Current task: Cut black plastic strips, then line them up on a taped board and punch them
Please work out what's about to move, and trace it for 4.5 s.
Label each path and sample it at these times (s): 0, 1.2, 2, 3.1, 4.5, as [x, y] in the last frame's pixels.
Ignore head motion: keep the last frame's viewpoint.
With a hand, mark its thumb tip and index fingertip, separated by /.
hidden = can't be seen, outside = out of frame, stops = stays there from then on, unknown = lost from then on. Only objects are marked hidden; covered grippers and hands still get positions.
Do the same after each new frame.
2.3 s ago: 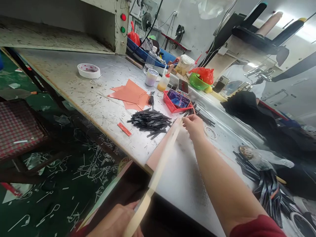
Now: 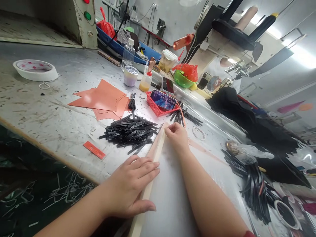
left hand: [158, 211]/[162, 173] [163, 153]/[162, 144] [158, 147]/[161, 142] [160, 141]/[159, 142] [162, 158]/[171, 147]
right hand: [167, 129]/[168, 131] [163, 128]/[167, 130] [165, 129]/[167, 129] [170, 130]/[160, 130] [184, 152]/[182, 139]

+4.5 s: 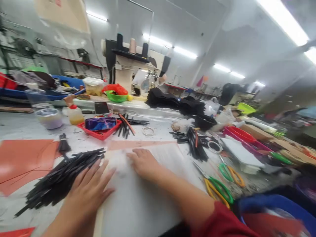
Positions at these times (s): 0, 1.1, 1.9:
left hand: [111, 186]/[115, 170] outside outside
right hand: [133, 164]/[128, 155] outside outside

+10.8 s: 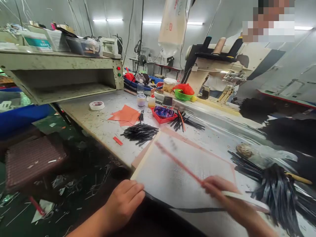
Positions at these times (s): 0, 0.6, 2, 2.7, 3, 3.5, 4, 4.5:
thin white tape roll: [245, 201] [218, 199] [215, 193] [214, 191] stops
long orange measuring strip: [180, 164] [159, 186] [159, 184] stops
single black plastic strip: [183, 209] [170, 212] [167, 207] [167, 207] [167, 207] [168, 206] [168, 205] [180, 207]
left hand: [138, 194]/[144, 195] [137, 202]/[141, 203] [136, 198]/[142, 200] [137, 198]/[141, 200] [137, 197]/[142, 201] [138, 196]/[142, 199] [139, 199]/[143, 199] [142, 198]/[144, 200]
right hand: [217, 179]/[216, 185] [185, 197]/[191, 208] [185, 198]/[188, 207] [186, 199]/[191, 208] [186, 198]/[191, 207] [187, 199]/[191, 206] [186, 199]/[192, 207] [187, 198]/[189, 206]

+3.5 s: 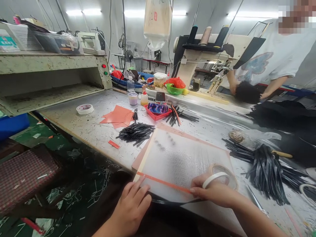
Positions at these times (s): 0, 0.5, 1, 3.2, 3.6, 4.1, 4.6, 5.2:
thin white tape roll: [216, 179] [216, 179] [216, 179] [293, 198] [214, 188] [221, 186] [185, 176] [172, 191]
long orange measuring strip: [164, 182] [163, 182] [163, 182] [278, 178] stops
single black plastic strip: [175, 203] [175, 202] [187, 201] stops
left hand: [144, 199]/[148, 201] [146, 201]/[150, 200] [148, 200]/[151, 201] [146, 196]/[154, 193] [146, 200]/[153, 201] [148, 200]/[152, 202] [147, 205]/[151, 205] [145, 218]/[149, 222]
right hand: [192, 192]/[197, 198] [192, 192]/[197, 198] [192, 191]/[195, 198] [284, 168]/[256, 169] [196, 167]/[189, 172] [192, 169]/[190, 177] [170, 182]/[159, 180] [155, 195]/[145, 190]

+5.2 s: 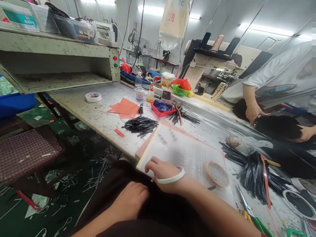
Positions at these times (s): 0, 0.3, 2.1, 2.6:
thin white tape roll: [171, 176] [171, 180] [181, 120] [177, 118]
left hand: [144, 198]/[147, 202] [144, 198]/[152, 196] unknown
right hand: [156, 178]/[146, 173] [156, 180]/[147, 175] [169, 117]/[169, 119] [167, 119]/[168, 122]

